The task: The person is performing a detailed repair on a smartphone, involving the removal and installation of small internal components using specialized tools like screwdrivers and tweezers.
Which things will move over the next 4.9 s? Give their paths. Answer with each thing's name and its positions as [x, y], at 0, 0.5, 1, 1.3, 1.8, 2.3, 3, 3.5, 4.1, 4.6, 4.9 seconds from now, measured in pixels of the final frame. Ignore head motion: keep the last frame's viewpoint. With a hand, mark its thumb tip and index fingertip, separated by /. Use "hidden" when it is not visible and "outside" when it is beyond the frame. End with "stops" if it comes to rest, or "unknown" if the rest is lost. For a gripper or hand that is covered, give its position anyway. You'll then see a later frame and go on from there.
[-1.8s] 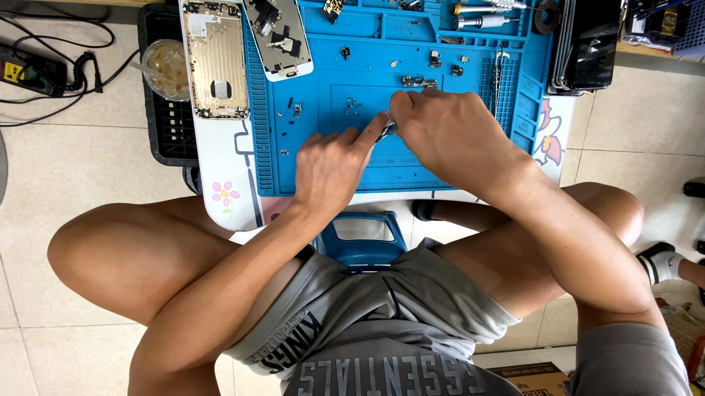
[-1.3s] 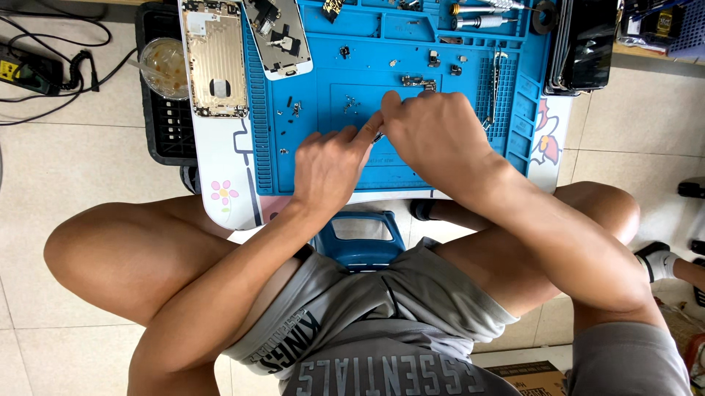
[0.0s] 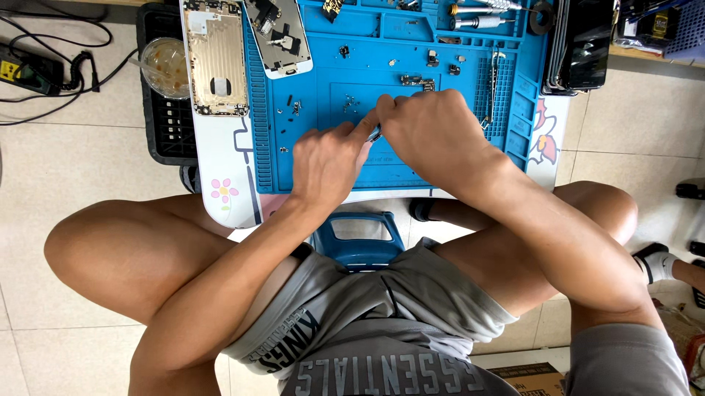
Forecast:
silver phone rear housing: [372, 136] [371, 135] [371, 135] [369, 134] [371, 135] [372, 134] [373, 133] [370, 134] [376, 128] [377, 126] [389, 141]
teal precision screwdriver: hidden hidden hidden hidden hidden hidden hidden hidden hidden [510, 99] [470, 105]
left hand: [364, 140]/[377, 112] [363, 141]/[377, 110] [365, 143]/[381, 111] [367, 142]/[378, 115] [363, 144]/[377, 113] [364, 145]/[378, 114] [364, 144]/[379, 113] [363, 143]/[377, 111] [364, 145]/[379, 110] [396, 150]/[380, 97] [405, 160]/[385, 117]
right hand: [404, 115]/[402, 120] [407, 115]/[407, 117] [411, 114]/[404, 114] [401, 113]/[392, 113] [401, 111]/[400, 114] [407, 115]/[401, 114] [409, 116]/[412, 125] [411, 117]/[402, 113] [415, 115]/[421, 128] [544, 100]/[500, 122] [488, 126]/[463, 135]

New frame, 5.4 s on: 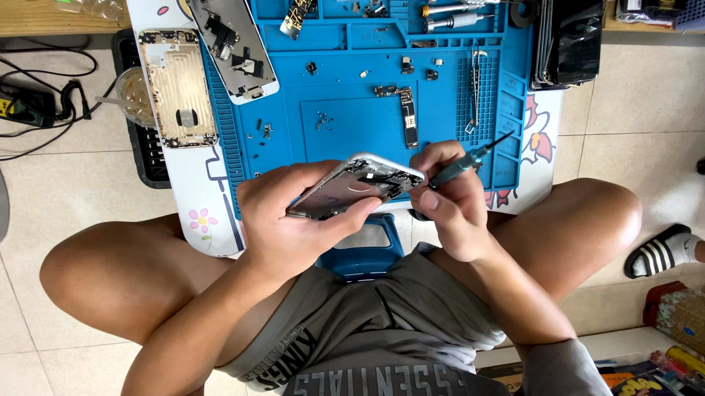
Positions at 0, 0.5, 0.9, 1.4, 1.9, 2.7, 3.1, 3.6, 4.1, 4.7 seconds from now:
silver phone rear housing: [352, 187] [377, 208] [342, 145] [309, 113] [320, 111] [327, 114] [331, 114] [343, 117] [368, 137] [375, 144]
teal precision screwdriver: [460, 167] [465, 211] [520, 116] [444, 115] [428, 111] [430, 111] [431, 107] [447, 112] [464, 101] [439, 112]
L-shaped phone logic board: [407, 111] [407, 111] [407, 111] [407, 111] [407, 111] [407, 111] [409, 113] [419, 129] [412, 126] [396, 140]
left hand: [374, 196]/[346, 170] [383, 204]/[365, 198] [369, 155]/[347, 149] [311, 114]/[314, 104] [320, 124]/[324, 87] [334, 139]/[318, 98] [338, 145]/[320, 99] [348, 151]/[328, 110] [367, 170]/[359, 129] [368, 175]/[365, 137]
right hand: [423, 195]/[419, 172] [409, 205]/[406, 192] [506, 127]/[454, 124] [432, 128]/[425, 99] [416, 134]/[411, 87] [413, 132]/[411, 81] [412, 131]/[415, 86] [416, 128]/[431, 115] [421, 112]/[440, 107] [404, 118]/[414, 113]

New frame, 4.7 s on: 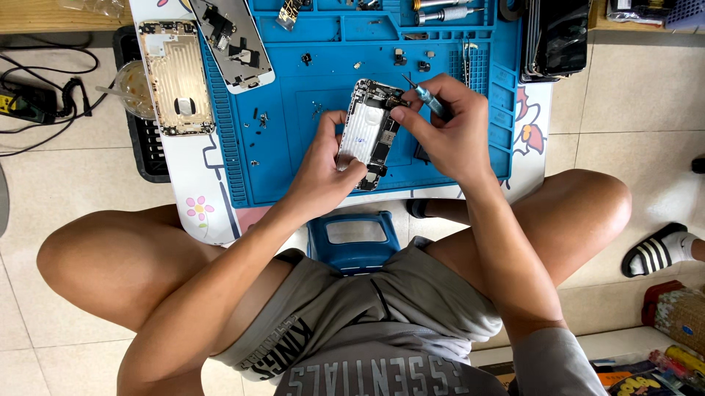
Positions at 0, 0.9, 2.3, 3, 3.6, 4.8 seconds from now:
silver phone rear housing: [369, 133] [369, 136] [366, 134] [370, 137] [355, 160] [363, 171]
teal precision screwdriver: [430, 100] [419, 112] [421, 111] [419, 111] [400, 127] [487, 58]
L-shaped phone logic board: [388, 126] [388, 129] [385, 128] [386, 139] [369, 160] [378, 165]
left hand: [362, 163]/[359, 126] [380, 158]/[368, 119] [377, 158]/[369, 121] [374, 162]/[372, 128] [368, 140]/[356, 110] [369, 142]/[363, 122]
right hand: [396, 106]/[406, 101] [388, 114]/[398, 103] [404, 113]/[397, 111] [394, 114]/[394, 118] [381, 129]/[381, 128] [464, 67]/[474, 67]

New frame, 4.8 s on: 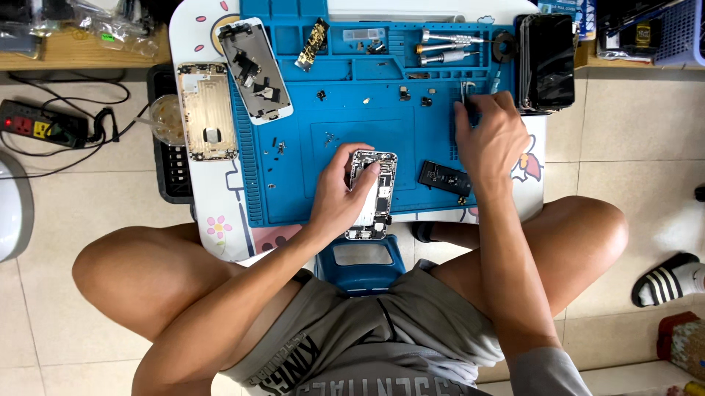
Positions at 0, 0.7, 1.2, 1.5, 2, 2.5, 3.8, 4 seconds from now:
curved metal tweezers: [465, 101] [446, 125] [393, 173] [389, 177] [385, 174] [387, 177] stops
left hand: [376, 168]/[371, 150] [372, 160]/[368, 140] [370, 172]/[369, 131] [371, 177]/[360, 132] [372, 180]/[368, 146] stops
right hand: [463, 102]/[471, 103] [456, 135]/[443, 115] [391, 170]/[387, 161] [384, 173]/[381, 166] [385, 172]/[382, 169] [386, 174]/[381, 170] stops

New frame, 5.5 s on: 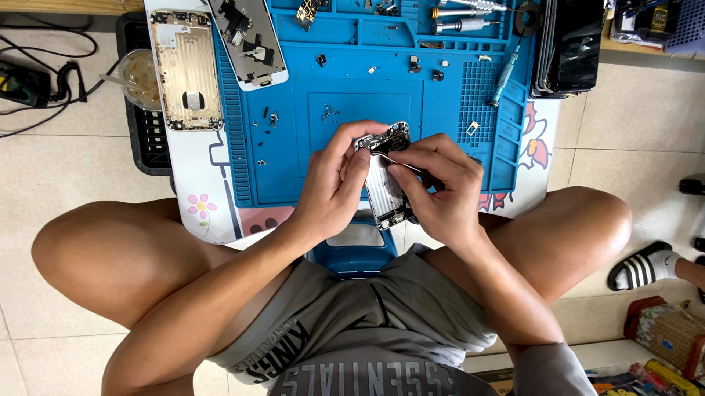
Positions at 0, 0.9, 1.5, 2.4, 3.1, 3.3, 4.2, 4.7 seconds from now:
L-shaped phone logic board: [400, 171] [403, 170] [400, 159] [399, 154] [400, 155] [401, 159] [405, 174] [404, 184]
curved metal tweezers: [410, 168] [425, 166] [412, 170] [410, 164] [409, 170] [410, 171] [442, 159] [440, 152]
left hand: [361, 155]/[382, 127] [362, 150]/[390, 123] [359, 152]/[390, 126] [363, 150]/[390, 123] [360, 151]/[386, 128] [362, 150]/[388, 128] [371, 161]/[386, 126] [377, 165]/[389, 136]
right hand: [392, 162]/[390, 155] [407, 158]/[407, 151] [393, 161]/[392, 154] [395, 159]/[395, 150] [393, 164]/[389, 160] [394, 165]/[390, 164] [424, 154]/[432, 134] [401, 162]/[405, 146]

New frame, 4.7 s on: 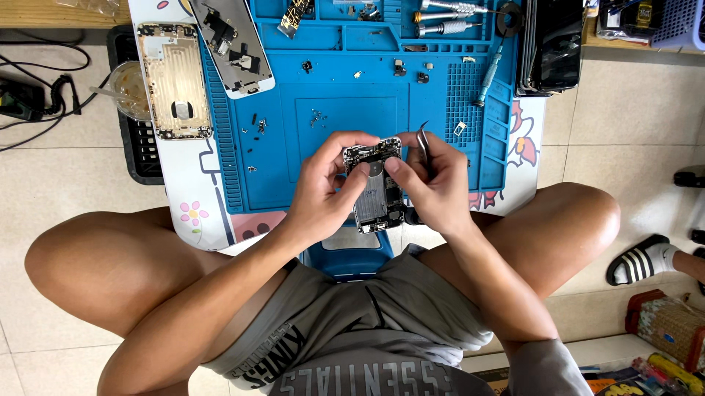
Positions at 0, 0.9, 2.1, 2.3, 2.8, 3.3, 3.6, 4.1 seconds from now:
silver phone rear housing: [374, 185] [363, 191] [355, 186] [356, 183] [363, 181] [370, 178] stops
L-shaped phone logic board: [391, 185] [378, 190] [368, 194] [367, 189] [375, 184] stops
curved metal tweezers: [425, 153] [415, 164] [413, 171] [414, 166] [418, 156] [429, 164] [430, 168] [428, 172]
left hand: [363, 167]/[373, 138] [366, 165]/[370, 144] [367, 169]/[371, 163] [366, 166]/[371, 160] [375, 165]/[384, 151] [368, 160]/[384, 146] [369, 160]/[387, 150] [366, 160]/[383, 154]
right hand: [387, 164]/[391, 148] [380, 162]/[387, 167] [375, 173]/[376, 167] [376, 169]/[375, 162] [381, 163]/[383, 153] [386, 162]/[391, 156] stops

